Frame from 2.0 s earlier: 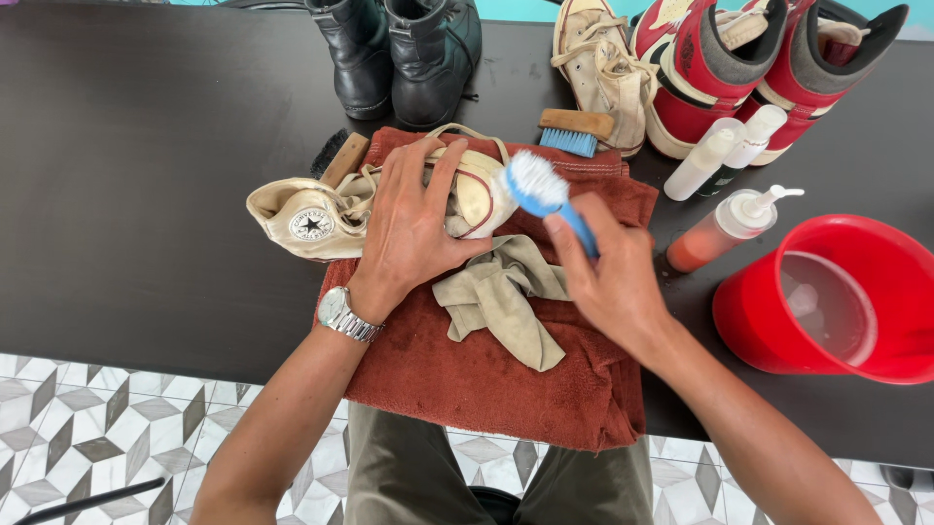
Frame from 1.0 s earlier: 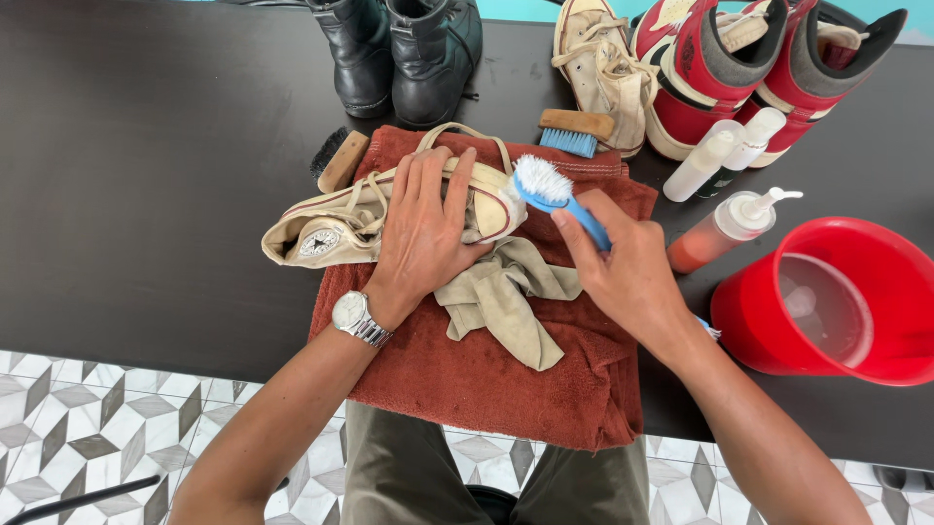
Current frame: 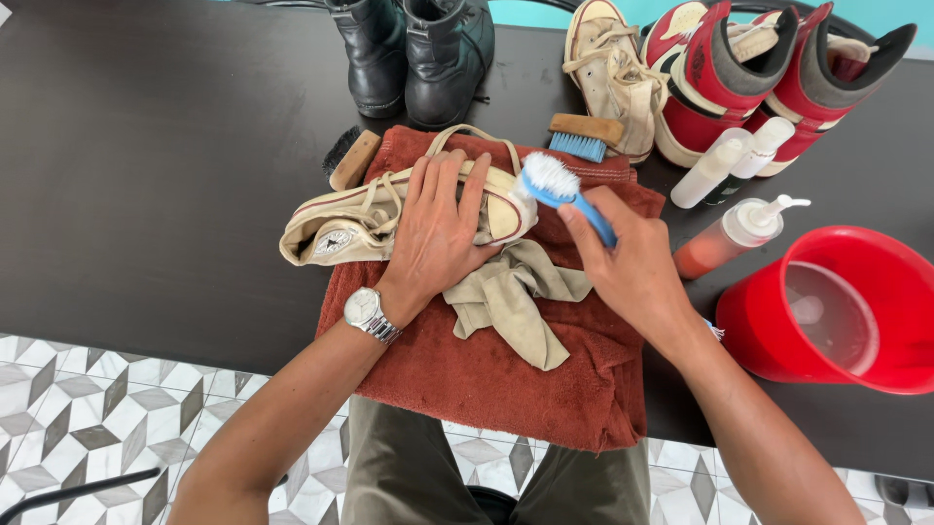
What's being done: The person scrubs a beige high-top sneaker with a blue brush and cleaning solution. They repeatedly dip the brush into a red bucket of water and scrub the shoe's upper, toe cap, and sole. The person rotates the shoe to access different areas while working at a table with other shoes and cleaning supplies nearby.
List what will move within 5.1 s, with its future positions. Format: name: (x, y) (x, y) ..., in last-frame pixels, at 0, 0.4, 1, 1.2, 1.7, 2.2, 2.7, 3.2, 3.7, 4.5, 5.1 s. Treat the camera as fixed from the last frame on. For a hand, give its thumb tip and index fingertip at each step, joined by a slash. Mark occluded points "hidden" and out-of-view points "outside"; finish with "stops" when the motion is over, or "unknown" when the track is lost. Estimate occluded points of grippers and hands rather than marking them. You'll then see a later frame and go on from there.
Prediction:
blue scrub brush with white bristles: (597, 222) (591, 225) (591, 220) (584, 212) (580, 221) (580, 214) (571, 220) (577, 211) (568, 208) (570, 207) (582, 217)
right hand: (563, 223)/(563, 232) (561, 218)/(561, 228) (560, 209)/(561, 222) (555, 207)/(559, 220) (549, 210)/(553, 224) (548, 203)/(551, 219) (544, 205)/(543, 219) (544, 200)/(557, 217) (529, 197)/(545, 209) (536, 190)/(551, 205) (549, 209)/(561, 229)

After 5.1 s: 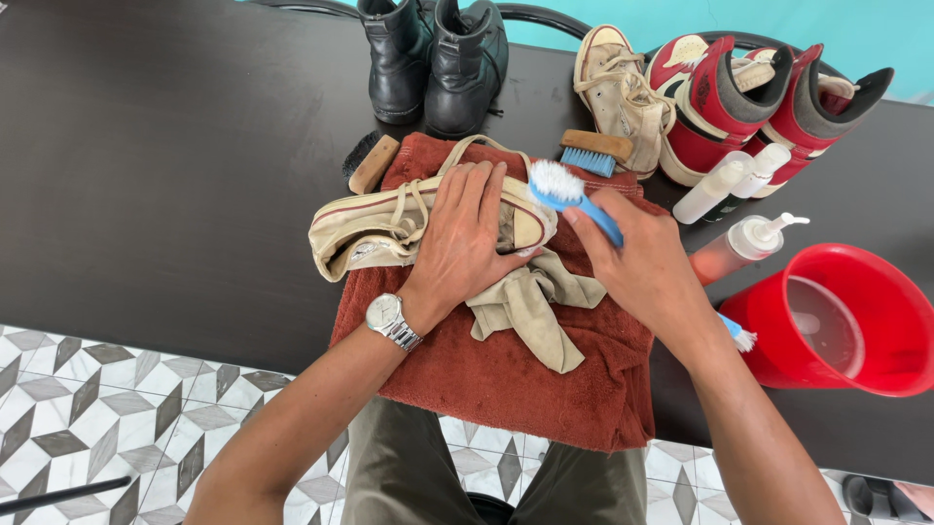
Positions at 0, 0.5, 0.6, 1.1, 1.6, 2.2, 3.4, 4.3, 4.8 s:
beige high-top sneaker: (422, 222) (418, 225) (417, 225) (433, 227) (438, 220) (439, 204) (516, 218) (517, 147) (521, 140)
blue scrub brush with white bristles: (606, 223) (584, 215) (582, 215) (582, 222) (583, 219) (644, 207) (642, 234) (602, 225) (587, 227)
left hand: (539, 246)/(504, 167) (531, 250)/(500, 164) (522, 255)/(495, 163) (442, 180)/(457, 186) (436, 187)/(452, 188) (436, 154)/(439, 187) (622, 384)/(548, 263) (484, 241)/(503, 184) (477, 231)/(491, 181)
right hand: (574, 214)/(584, 234) (551, 201)/(565, 217) (552, 202)/(564, 218) (553, 212)/(566, 230) (554, 210)/(567, 224) (610, 203)/(615, 221) (570, 241)/(593, 256) (603, 219)/(574, 238) (567, 219)/(568, 234)

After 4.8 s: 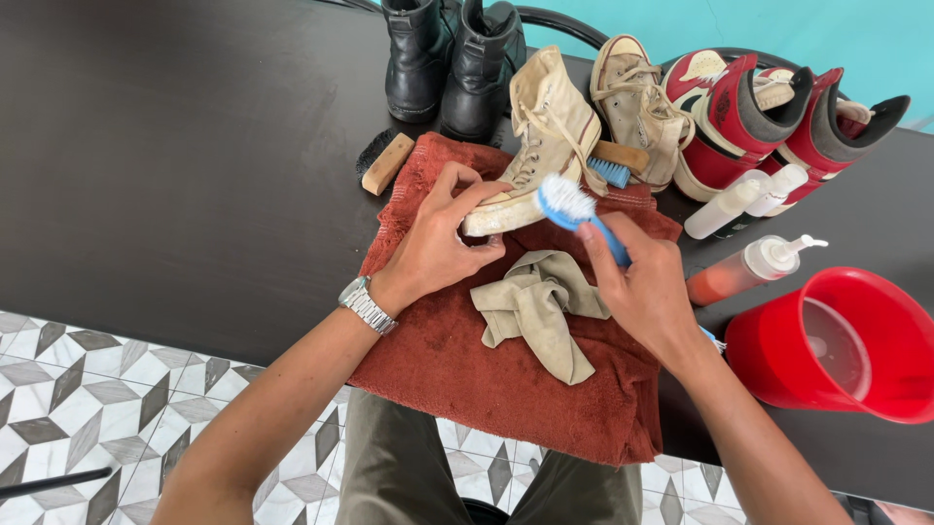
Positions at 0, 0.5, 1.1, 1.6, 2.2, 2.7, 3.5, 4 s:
blue scrub brush with white bristles: (607, 238) (603, 252) (611, 250) (613, 247) (612, 241) (577, 260) (569, 249) (607, 246)
right hand: (587, 229)/(586, 244) (595, 233)/(586, 247) (582, 243)/(579, 260) (587, 241)/(576, 255) (599, 227)/(590, 245) (561, 248)/(558, 256) (546, 250)/(554, 256) (592, 232)/(593, 246)

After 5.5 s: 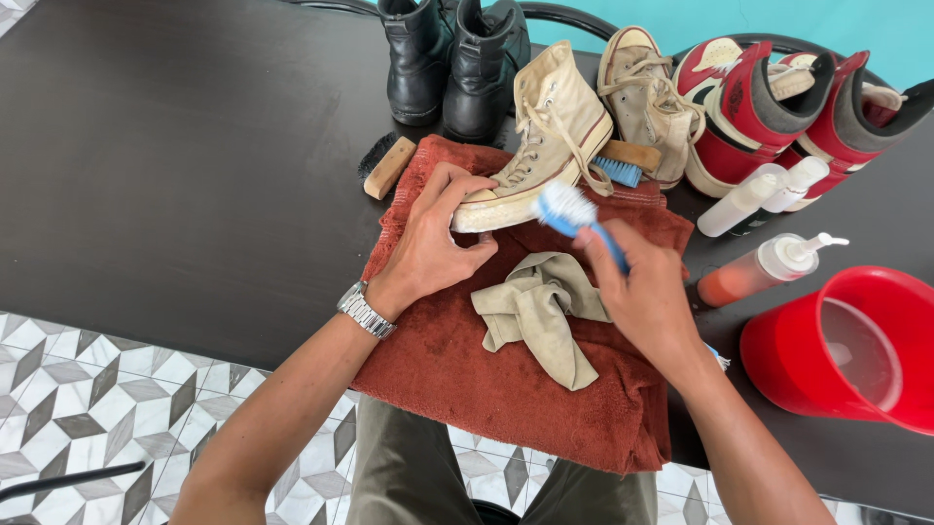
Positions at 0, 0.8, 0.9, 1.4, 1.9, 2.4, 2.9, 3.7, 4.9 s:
blue scrub brush with white bristles: (606, 244) (576, 258) (598, 236) (599, 241) (606, 237) (589, 237) (578, 243) (601, 226) (591, 232)
left hand: (483, 239)/(497, 187) (481, 238)/(495, 188) (481, 237)/(495, 188) (490, 234)/(497, 179) (495, 222)/(498, 192) stops
right hand: (576, 244)/(577, 263) (551, 248)/(554, 257) (567, 242)/(571, 252) (579, 233)/(581, 249) (592, 225)/(588, 254) (574, 220)/(592, 255) (567, 225)/(587, 261) (574, 224)/(593, 266) (558, 234)/(580, 275)

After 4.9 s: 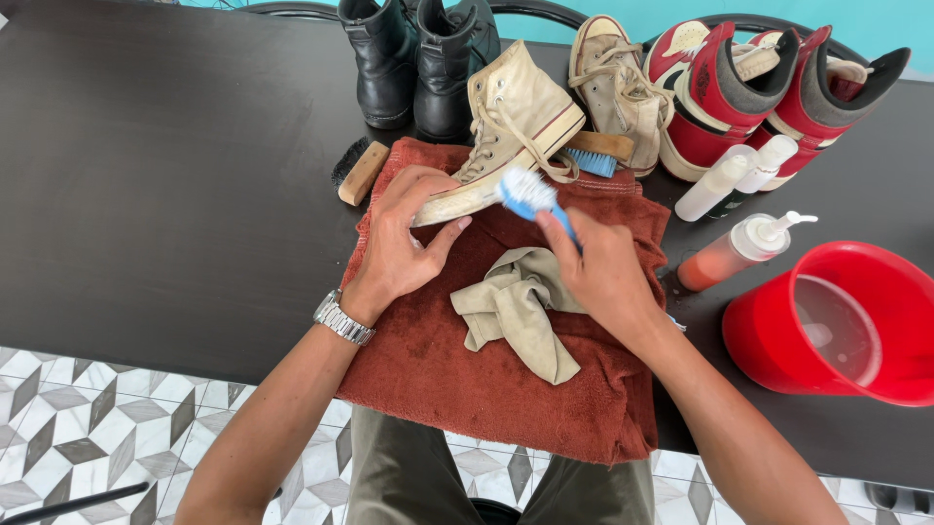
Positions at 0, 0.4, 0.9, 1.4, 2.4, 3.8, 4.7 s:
beige high-top sneaker: (509, 137) (509, 136) (509, 135) (494, 134) (496, 147) (480, 144) (487, 140)
blue scrub brush with white bristles: (563, 225) (552, 239) (551, 234) (600, 212) (558, 226) (519, 228) (550, 220)
left hand: (469, 216)/(464, 192) (468, 216)/(463, 191) (461, 217)/(468, 189) (429, 212)/(434, 189) (437, 226)/(433, 209) (433, 224)/(427, 203) (432, 222)/(426, 201)
right hand: (531, 229)/(557, 269) (530, 226)/(555, 270) (529, 224)/(555, 264) (584, 200)/(598, 239) (549, 211)/(566, 252) (506, 224)/(536, 257) (513, 230)/(544, 264)

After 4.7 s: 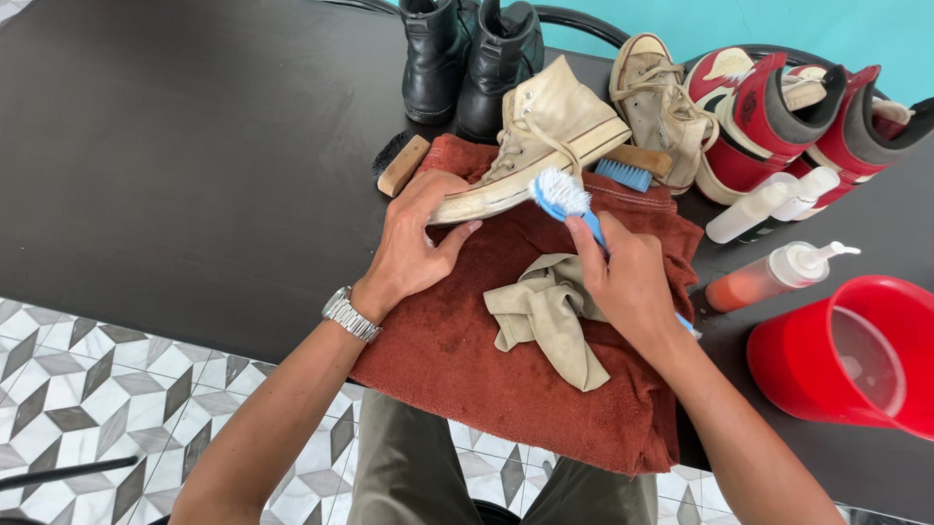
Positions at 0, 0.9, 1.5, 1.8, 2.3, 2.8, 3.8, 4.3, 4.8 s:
blue scrub brush with white bristles: (593, 229) (577, 247) (587, 239) (593, 226) (583, 235) (586, 237) (598, 227) (582, 237) (564, 239)
right hand: (555, 235)/(581, 271) (554, 237)/(576, 276) (563, 237)/(588, 272) (562, 233)/(578, 275) (560, 235)/(587, 270) (567, 230)/(591, 273) (576, 225)/(600, 268) (554, 243)/(585, 277) (541, 236)/(581, 274)

